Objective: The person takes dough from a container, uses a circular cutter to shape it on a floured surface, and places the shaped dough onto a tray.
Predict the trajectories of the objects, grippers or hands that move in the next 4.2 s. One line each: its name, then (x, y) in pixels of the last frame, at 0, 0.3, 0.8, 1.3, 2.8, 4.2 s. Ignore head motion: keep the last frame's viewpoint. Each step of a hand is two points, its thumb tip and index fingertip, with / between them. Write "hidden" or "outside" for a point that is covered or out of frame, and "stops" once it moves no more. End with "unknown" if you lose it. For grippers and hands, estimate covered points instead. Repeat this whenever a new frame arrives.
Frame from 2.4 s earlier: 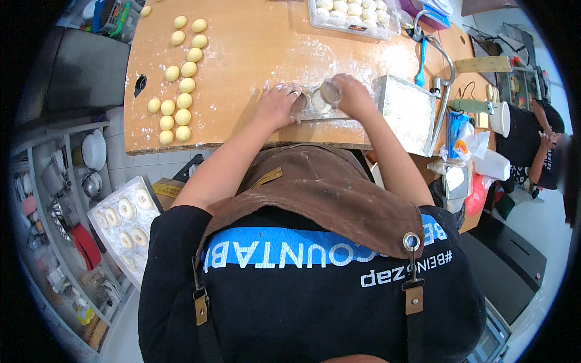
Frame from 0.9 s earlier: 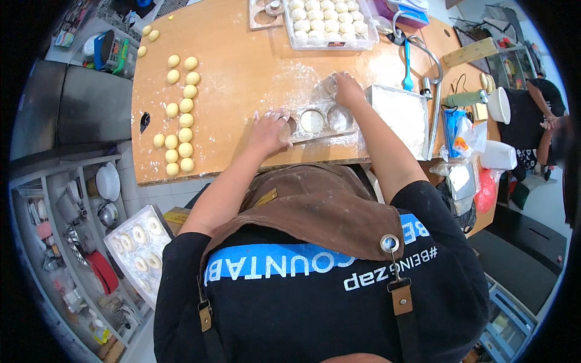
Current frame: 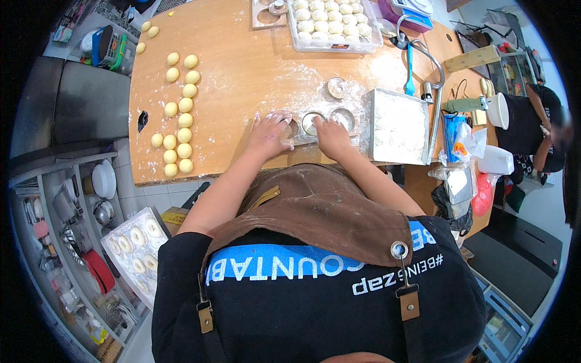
clear three-hole mold: (314, 125) (313, 124) (272, 109) (268, 114) stops
pale dough piece: (311, 124) (310, 124) (313, 124) (311, 128) (412, 120) (405, 115)
left hand: (290, 148)/(287, 119) (292, 148)/(291, 117) (267, 145)/(249, 126) (278, 144)/(256, 115) (400, 115)/(397, 107) (381, 91)/(390, 100)
right hand: (323, 133)/(318, 124) (323, 130)/(319, 119) (337, 110)/(335, 107) (320, 129)/(318, 119) (398, 123)/(415, 101) (407, 109)/(401, 101)

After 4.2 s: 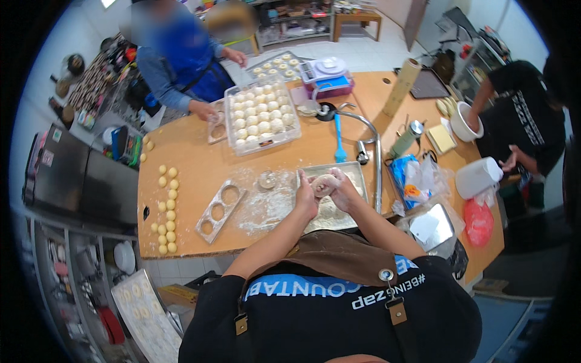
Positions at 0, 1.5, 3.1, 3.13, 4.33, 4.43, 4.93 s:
pale dough piece: (324, 185) (329, 179) (337, 170) (337, 170) (337, 175) (335, 174) (334, 182)
left hand: (299, 171)/(317, 175) (305, 160)/(327, 166) (316, 150)/(334, 158) (320, 150)/(335, 161) (317, 156)/(334, 165) (318, 154)/(334, 165) (328, 150)/(336, 165)
right hand: (324, 179)/(324, 173) (335, 160)/(331, 163) (346, 153)/(340, 156) (344, 154)/(339, 157) (346, 152)/(343, 154) (344, 153)/(340, 158) (339, 154)/(334, 159)

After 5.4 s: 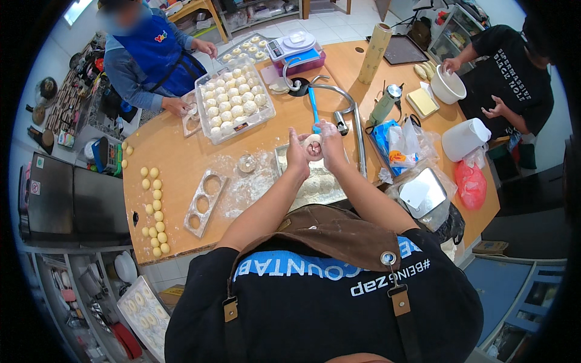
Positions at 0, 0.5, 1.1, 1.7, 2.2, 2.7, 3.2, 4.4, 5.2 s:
pale dough piece: (313, 146) (312, 156) (312, 148) (314, 150) (316, 157) (301, 154) (222, 208) (139, 307) (134, 306)
left hand: (290, 128)/(311, 137) (295, 125)/(311, 140) (288, 126)/(308, 134) (294, 129)/(314, 139) (292, 131)/(312, 139) (279, 131)/(298, 140) (185, 201)/(208, 193) (129, 320)/(136, 309) (126, 312)/(132, 309)
right hand: (315, 127)/(309, 134) (312, 127)/(306, 136) (320, 124)/(315, 130) (317, 126)/(313, 133) (318, 131)/(315, 136) (298, 127)/(295, 131) (207, 187)/(209, 187) (125, 306)/(129, 302) (124, 304)/(126, 300)

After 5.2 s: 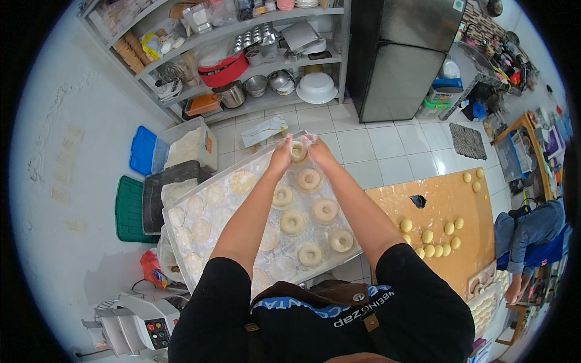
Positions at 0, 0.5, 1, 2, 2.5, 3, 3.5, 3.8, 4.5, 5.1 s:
pale dough piece: hidden hidden hidden hidden hidden hidden (410, 359) outside outside (407, 341)
left hand: (287, 137)/(289, 140) (294, 167)/(295, 153) (294, 168)/(294, 157) (274, 203)/(267, 175) (255, 276)/(237, 248) (302, 304)/(305, 282) (381, 336)/(407, 322) (405, 353)/(430, 341) (406, 329)/(428, 314) (385, 309)/(409, 293)
right hand: (302, 139)/(306, 138) (309, 161)/(301, 152) (309, 160)/(302, 151) (316, 205)/(311, 180) (350, 297)/(353, 289) (374, 343)/(381, 336) outside outside/(410, 362) outside (413, 339)/(420, 333)

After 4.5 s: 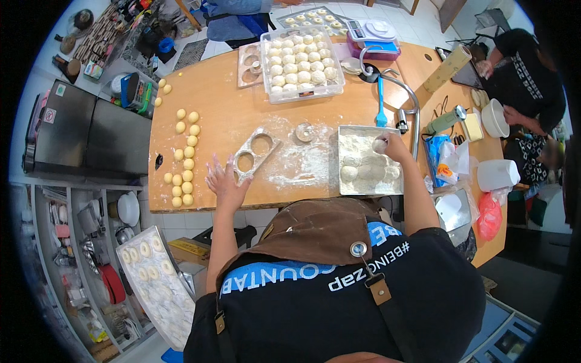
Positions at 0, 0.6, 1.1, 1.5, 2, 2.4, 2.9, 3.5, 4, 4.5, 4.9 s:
clear round dough cutter: (305, 133) (302, 134) (314, 135) (355, 165) (305, 164) (286, 164) (287, 164) (287, 166) (288, 166) (298, 151) (287, 164)
clear three-hole mold: (247, 161) (250, 162) (262, 156) (295, 163) stops
pale dough piece: (379, 145) (291, 164) stops
left hand: (250, 179)/(230, 157) (249, 194)/(234, 168) (256, 186)/(244, 164) (277, 183)/(275, 156) (276, 185)/(274, 157) (273, 184)/(272, 163) stops
right hand: (377, 151)/(376, 141) (302, 150)/(298, 140) (319, 145)/(319, 127) (349, 172)/(362, 153) (310, 173)/(312, 153) (298, 166)/(290, 154) (300, 166)/(293, 158) (298, 167)/(297, 167) (300, 168)/(298, 166) (304, 161)/(304, 145) (300, 168)/(296, 159)

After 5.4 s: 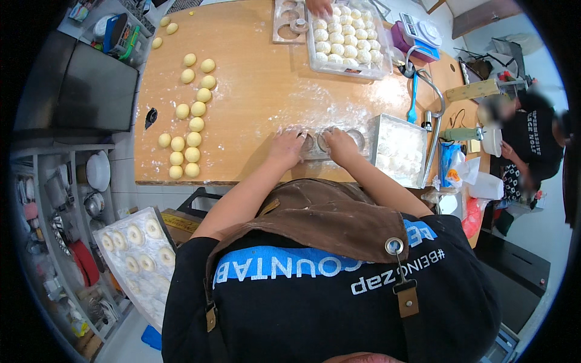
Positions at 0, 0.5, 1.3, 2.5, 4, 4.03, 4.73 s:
clear round dough cutter: (325, 141) (344, 126) (325, 140) (325, 138) (345, 111) (350, 106) (363, 110)
right hand: (333, 146)/(328, 139) (341, 140)/(342, 122) (332, 144)/(326, 140) (332, 142)/(326, 134) (351, 120)/(347, 106) (356, 116)/(354, 101) (338, 147)/(331, 138)

